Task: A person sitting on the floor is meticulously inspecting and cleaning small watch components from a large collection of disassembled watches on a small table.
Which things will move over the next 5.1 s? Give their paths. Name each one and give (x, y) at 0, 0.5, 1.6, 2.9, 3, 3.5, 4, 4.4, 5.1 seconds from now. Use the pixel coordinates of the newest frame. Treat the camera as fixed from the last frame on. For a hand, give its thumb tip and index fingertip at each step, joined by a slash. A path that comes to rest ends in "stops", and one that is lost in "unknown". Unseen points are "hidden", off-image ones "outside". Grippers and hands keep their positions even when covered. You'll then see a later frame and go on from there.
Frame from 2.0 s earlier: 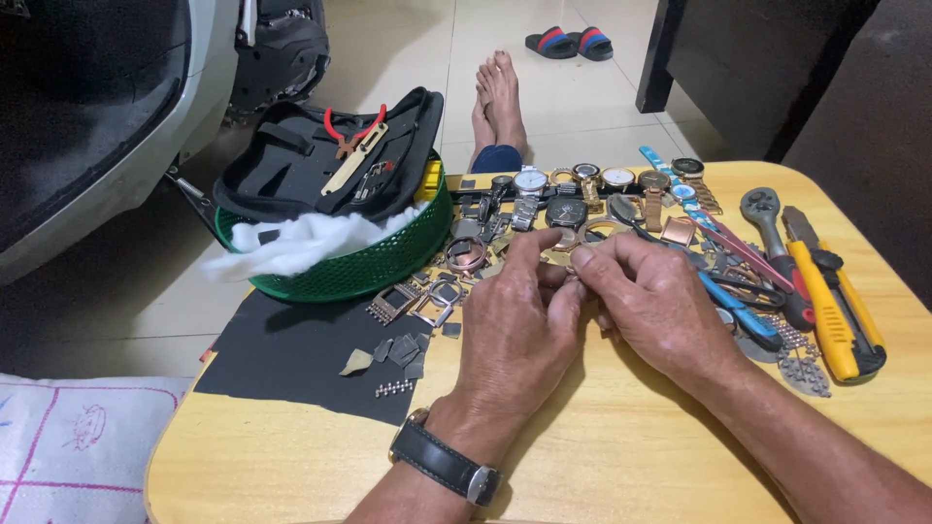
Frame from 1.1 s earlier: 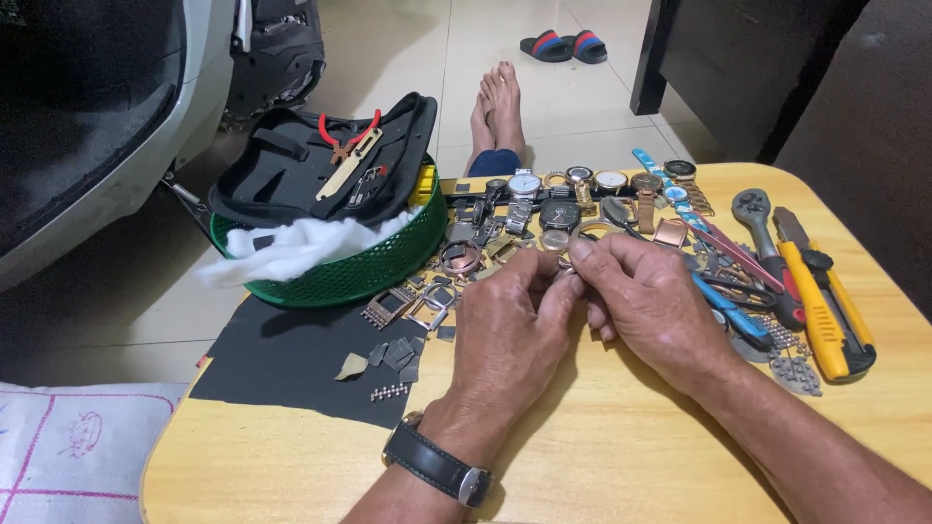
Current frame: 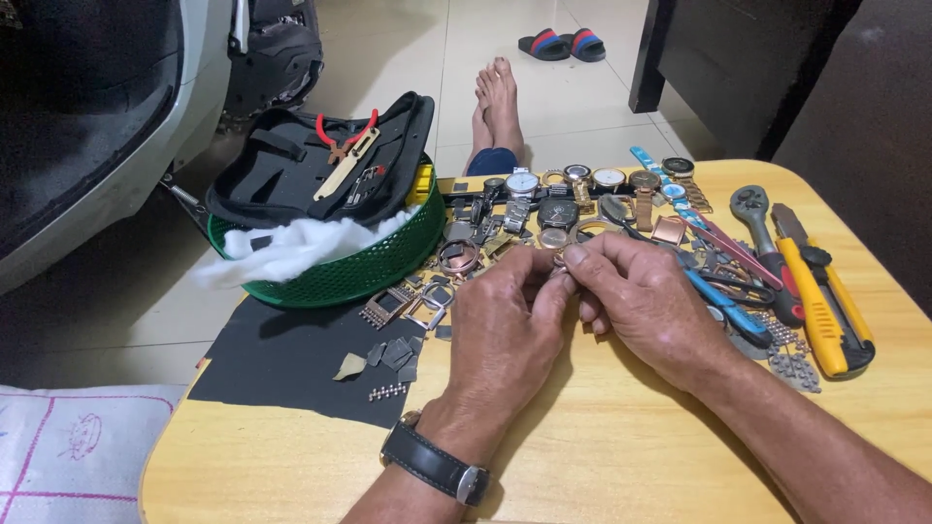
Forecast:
right hand: (574, 258)/(564, 283) (575, 245)/(576, 286) (572, 252)/(570, 287) (575, 253)/(571, 276) (580, 250)/(573, 273) (576, 254)/(570, 272) (574, 252)/(569, 260) (574, 252)/(564, 278) (591, 250)/(580, 261)

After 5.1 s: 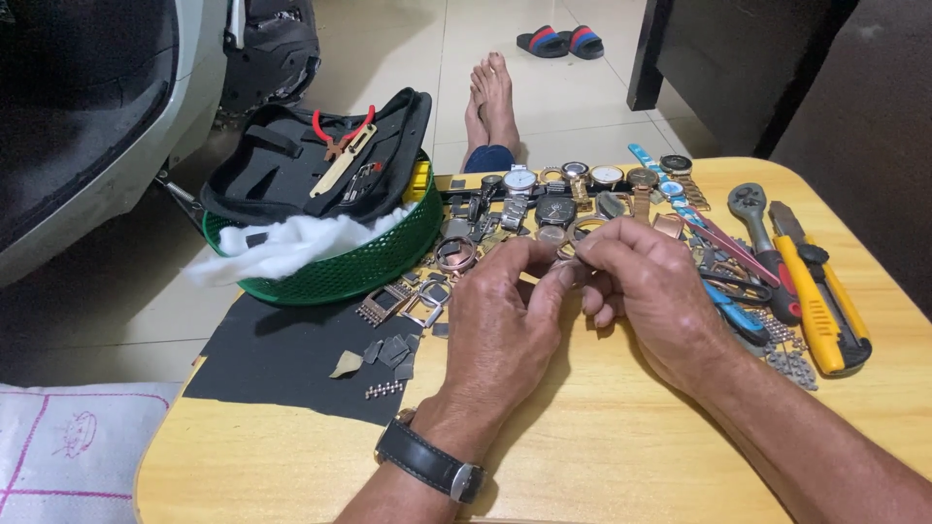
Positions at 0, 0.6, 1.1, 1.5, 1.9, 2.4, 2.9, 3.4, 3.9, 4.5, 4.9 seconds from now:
rose-gold watch case: (566, 258) (568, 273) (545, 276) (549, 282) (547, 273) (547, 270) (550, 269) (550, 268) (548, 261) (558, 269) (563, 269)
small gray sandpaper scrap: (568, 249) (577, 242) (555, 256) (552, 260) (555, 256) (555, 254) (560, 248) (560, 244) (563, 242) (563, 246) (576, 250)
left hand: (562, 275)/(564, 270) (576, 291)/(567, 283) (556, 290)/(551, 292) (553, 295)/(553, 302) (561, 289)/(559, 287) (564, 288)/(561, 282) (562, 285)/(562, 283) (560, 283)/(562, 286) (559, 277)/(562, 270) (574, 287)/(564, 301) (579, 289)/(575, 296)
right hand: (591, 249)/(580, 260) (592, 242)/(585, 250) (577, 266)/(557, 248) (569, 271)/(554, 256) (575, 263)/(561, 258) (574, 260)/(560, 257) (576, 255)/(564, 251) (575, 247)/(564, 242) (581, 246)/(569, 239) (579, 251)/(564, 247) (591, 257)/(578, 248)

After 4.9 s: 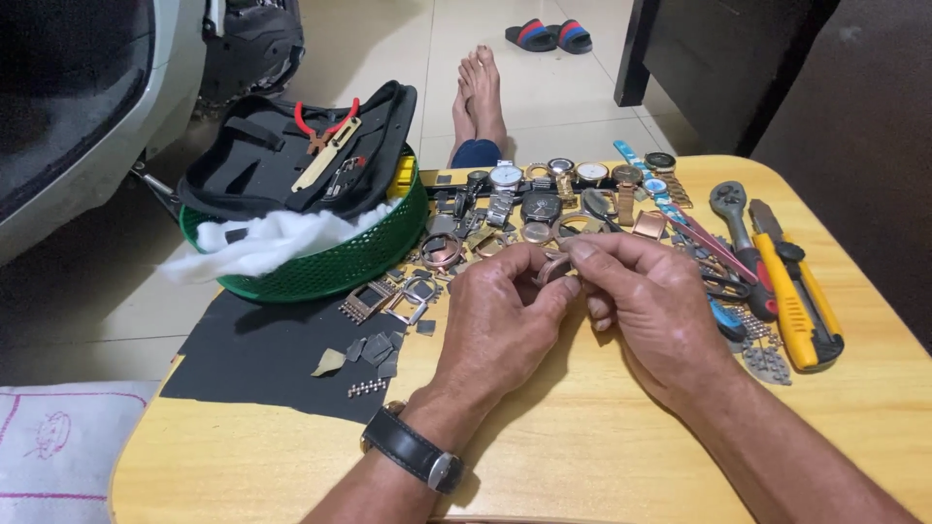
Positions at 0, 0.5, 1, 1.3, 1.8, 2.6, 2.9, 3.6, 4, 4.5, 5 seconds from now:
left hand: (569, 289)/(565, 295) (566, 284)/(564, 291) (563, 287)/(566, 293) (565, 288)/(569, 290) (565, 289)/(567, 291) (555, 289)/(565, 282) (555, 289)/(563, 283) (551, 289)/(563, 278) (549, 288)/(562, 279) (549, 287)/(559, 272) (552, 291)/(564, 280)
right hand: (582, 256)/(569, 247) (588, 254)/(576, 255) (575, 260)/(563, 255) (573, 264)/(564, 254) (566, 267)/(559, 255) (569, 262)/(562, 254) (570, 263)/(561, 259) (574, 263)/(567, 257) (581, 265)/(574, 249) (575, 273)/(565, 249) (574, 265)/(567, 245)

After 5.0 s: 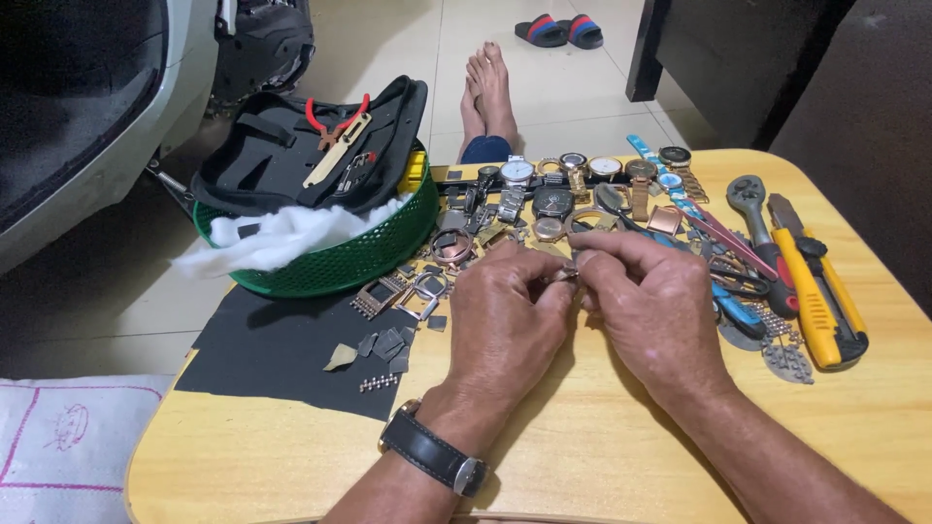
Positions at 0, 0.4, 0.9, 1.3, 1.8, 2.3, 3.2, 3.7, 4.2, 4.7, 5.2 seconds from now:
small gray sandpaper scrap: (572, 263) (570, 262) (570, 263) (568, 264) (578, 254) (577, 244) (571, 256) (574, 249) (572, 250) (571, 245) (576, 242)
left hand: (561, 289)/(574, 277) (557, 287)/(564, 277) (557, 287)/(566, 277) (557, 287)/(564, 277) (555, 284)/(562, 279) (559, 283)/(565, 272) (555, 290)/(561, 285) (572, 286)/(558, 281) (570, 284)/(557, 240) (569, 283)/(554, 224) (568, 277)/(559, 227)

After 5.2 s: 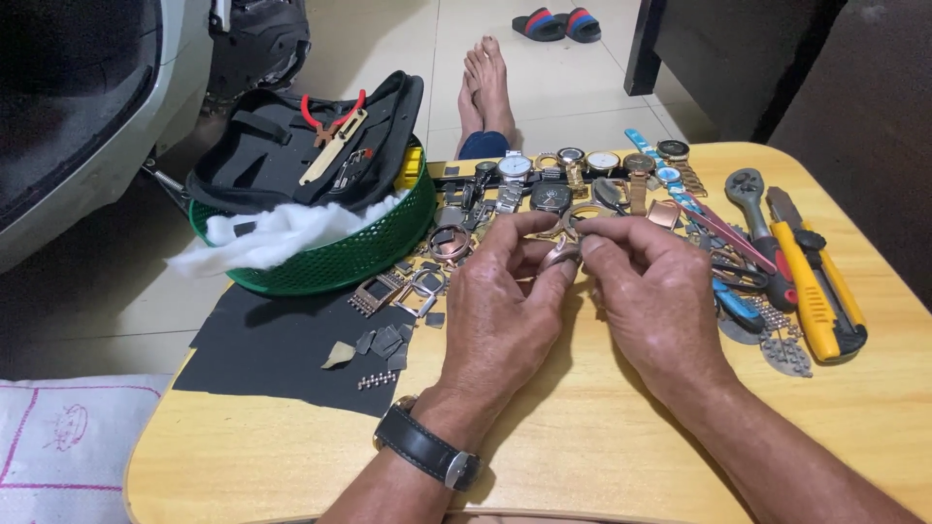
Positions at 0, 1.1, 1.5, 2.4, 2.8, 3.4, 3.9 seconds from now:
rose-gold watch case: (559, 255) (560, 265) (562, 270) (562, 269) (560, 272) (558, 279) (555, 280)
small gray sandpaper scrap: (574, 236) (572, 246) (568, 254) stops
left hand: (566, 271)/(556, 221) (568, 280)/(554, 216) (558, 283)/(554, 219) (556, 287)/(552, 221) (555, 285)/(549, 221) (565, 284)/(540, 203) (563, 286)/(540, 201)
right hand: (589, 252)/(579, 231) (585, 257)/(574, 240) (582, 266)/(567, 247) (583, 264)/(573, 244) (583, 269)/(569, 254) (586, 259)/(576, 239) (582, 264)/(569, 247)

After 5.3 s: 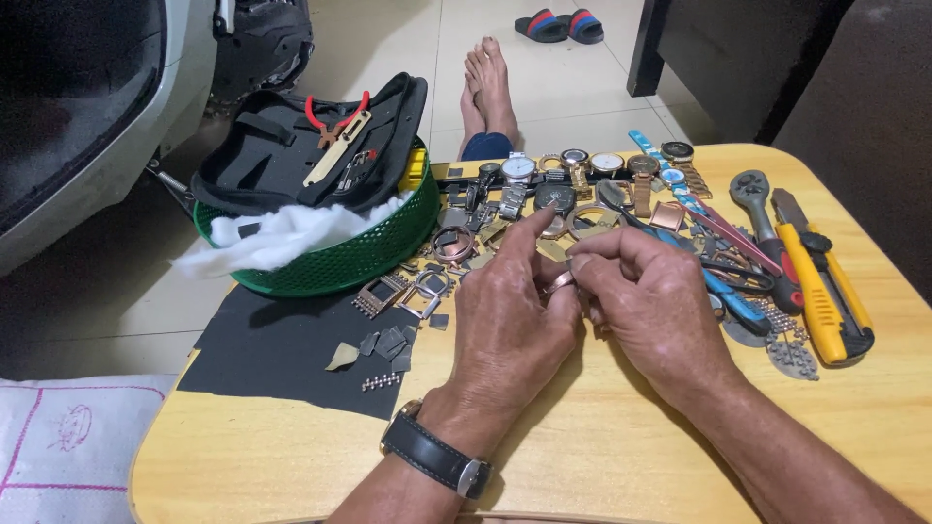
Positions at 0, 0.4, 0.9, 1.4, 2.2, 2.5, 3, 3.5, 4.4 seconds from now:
rose-gold watch case: (561, 281) (563, 280) (562, 280) (561, 281) (563, 284) (563, 284) (563, 275) (561, 275) (562, 262)
small gray sandpaper scrap: (571, 262) (573, 261) (574, 264) (576, 263) (579, 259) (579, 258) (602, 240) (601, 243) (588, 249)
left hand: (563, 287)/(548, 208) (561, 287)/(550, 213) (564, 291)/(549, 211) (565, 290)/(549, 210) (562, 292)/(558, 217) (564, 294)/(556, 218) (566, 288)/(557, 217) (564, 284)/(553, 217) (568, 268)/(567, 239)
right hand: (579, 267)/(568, 262) (579, 267)/(570, 250) (581, 270)/(570, 255) (582, 268)/(572, 250) (585, 263)/(575, 246) (584, 267)/(574, 250) (608, 248)/(603, 226) (608, 253)/(601, 233) (597, 257)/(587, 243)

